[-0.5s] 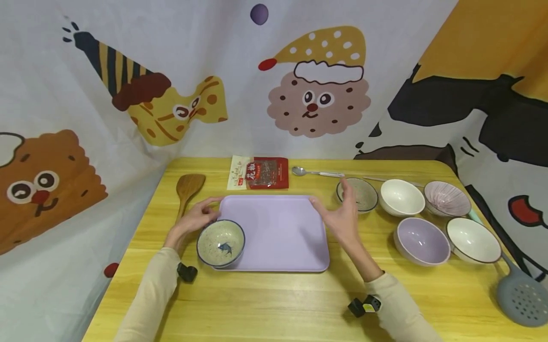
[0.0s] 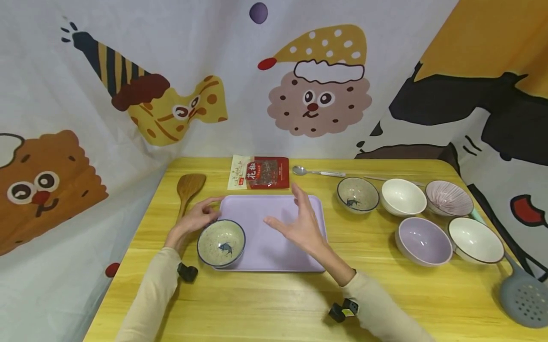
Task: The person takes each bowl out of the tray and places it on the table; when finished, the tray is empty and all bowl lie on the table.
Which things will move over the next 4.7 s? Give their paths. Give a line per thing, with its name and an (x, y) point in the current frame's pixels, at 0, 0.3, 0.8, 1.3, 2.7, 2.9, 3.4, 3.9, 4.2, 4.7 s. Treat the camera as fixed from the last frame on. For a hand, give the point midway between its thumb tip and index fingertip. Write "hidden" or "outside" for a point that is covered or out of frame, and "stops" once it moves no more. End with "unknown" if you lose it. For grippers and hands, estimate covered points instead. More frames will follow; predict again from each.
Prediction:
beige ceramic bowl with blue rim and fish pattern: (221, 244) (221, 244) (221, 244) (221, 244) (244, 228) (255, 225) (293, 216) (328, 218) (348, 225) (364, 235)
right hand: (281, 200) (252, 217) (229, 237) (224, 244) (248, 228) (259, 225) (297, 218) (333, 220) (352, 226) (370, 236)

